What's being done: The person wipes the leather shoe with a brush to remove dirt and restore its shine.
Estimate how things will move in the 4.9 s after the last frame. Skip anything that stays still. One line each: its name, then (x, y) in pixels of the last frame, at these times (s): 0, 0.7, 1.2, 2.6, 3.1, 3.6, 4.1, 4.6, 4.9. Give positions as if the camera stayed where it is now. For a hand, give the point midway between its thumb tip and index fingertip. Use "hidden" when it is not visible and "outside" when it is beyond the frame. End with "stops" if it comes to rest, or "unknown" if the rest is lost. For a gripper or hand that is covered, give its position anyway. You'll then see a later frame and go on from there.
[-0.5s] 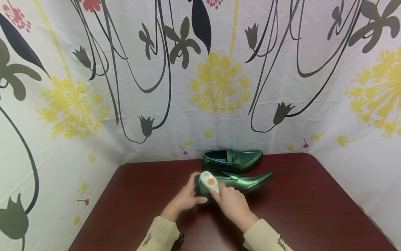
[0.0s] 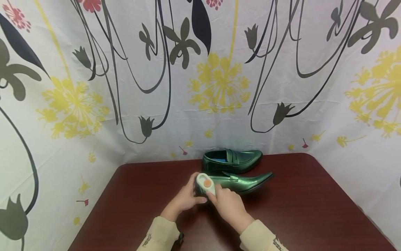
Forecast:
white shoe brush with orange button: (207, 185) (207, 191) (210, 192) (220, 195) (224, 194) (234, 194) (242, 194) (250, 192) (258, 189)
right hand: (215, 193) (216, 200) (217, 201) (228, 204) (233, 204) (244, 204) (252, 205) (259, 202) (265, 197)

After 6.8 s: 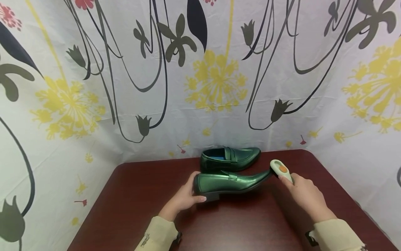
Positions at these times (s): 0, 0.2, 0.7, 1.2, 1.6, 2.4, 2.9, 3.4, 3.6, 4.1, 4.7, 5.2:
green leather loafer: (230, 184) (230, 185) (231, 186) (231, 186) (231, 187) (231, 186) (231, 186) (230, 186) (230, 186) (232, 191) (236, 200) (237, 203)
white shoe brush with orange button: (283, 171) (283, 171) (280, 173) (278, 174) (277, 174) (263, 179) (255, 180) (250, 180) (249, 180) (252, 181) (244, 184) (243, 192)
left hand: (207, 185) (207, 185) (208, 186) (208, 186) (208, 186) (207, 185) (208, 186) (208, 186) (207, 186) (209, 192) (211, 201) (210, 204)
right hand: (289, 181) (289, 180) (285, 181) (283, 183) (282, 185) (269, 190) (261, 191) (255, 191) (255, 191) (259, 193) (251, 195) (248, 202)

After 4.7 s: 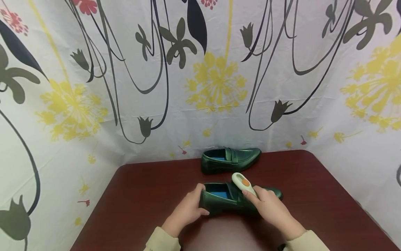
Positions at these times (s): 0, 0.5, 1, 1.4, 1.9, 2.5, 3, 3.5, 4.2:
white shoe brush with orange button: (244, 184) (243, 192) (249, 194) (252, 195) (259, 197) (272, 199) (280, 199) (281, 197) (282, 193)
left hand: (211, 201) (210, 204) (210, 205) (211, 204) (210, 204) (213, 200) (208, 183) (210, 187) (207, 188)
right hand: (251, 195) (248, 201) (254, 205) (256, 204) (265, 207) (280, 210) (291, 211) (290, 209) (288, 205)

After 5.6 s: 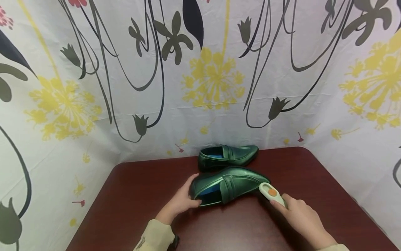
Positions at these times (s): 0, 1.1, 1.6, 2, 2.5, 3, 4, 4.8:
white shoe brush with orange button: (272, 194) (275, 185) (267, 181) (254, 178) (246, 176) (234, 177) (214, 183) (198, 195)
right hand: (279, 204) (280, 195) (271, 190) (260, 187) (251, 184) (241, 185) (223, 193) (208, 203)

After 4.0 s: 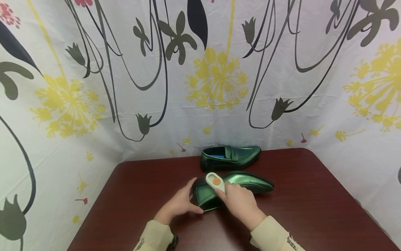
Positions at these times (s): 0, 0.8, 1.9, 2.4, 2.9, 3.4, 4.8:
green leather loafer: (232, 183) (232, 187) (232, 188) (232, 186) (234, 182) (230, 191) (231, 189)
white shoe brush with orange button: (216, 183) (200, 194) (206, 197) (214, 192) (222, 185) (227, 184) (246, 185)
right hand: (225, 193) (210, 203) (215, 204) (223, 201) (232, 196) (236, 194) (253, 194)

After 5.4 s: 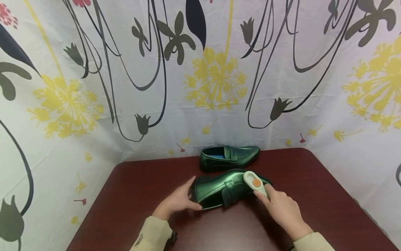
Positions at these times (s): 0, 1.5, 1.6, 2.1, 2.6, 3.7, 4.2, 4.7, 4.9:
white shoe brush with orange button: (256, 183) (275, 185) (274, 184) (268, 181) (260, 178) (236, 175) (226, 178) (216, 181) (212, 182)
right hand: (264, 194) (281, 194) (281, 194) (275, 190) (267, 188) (244, 184) (235, 189) (225, 190) (221, 191)

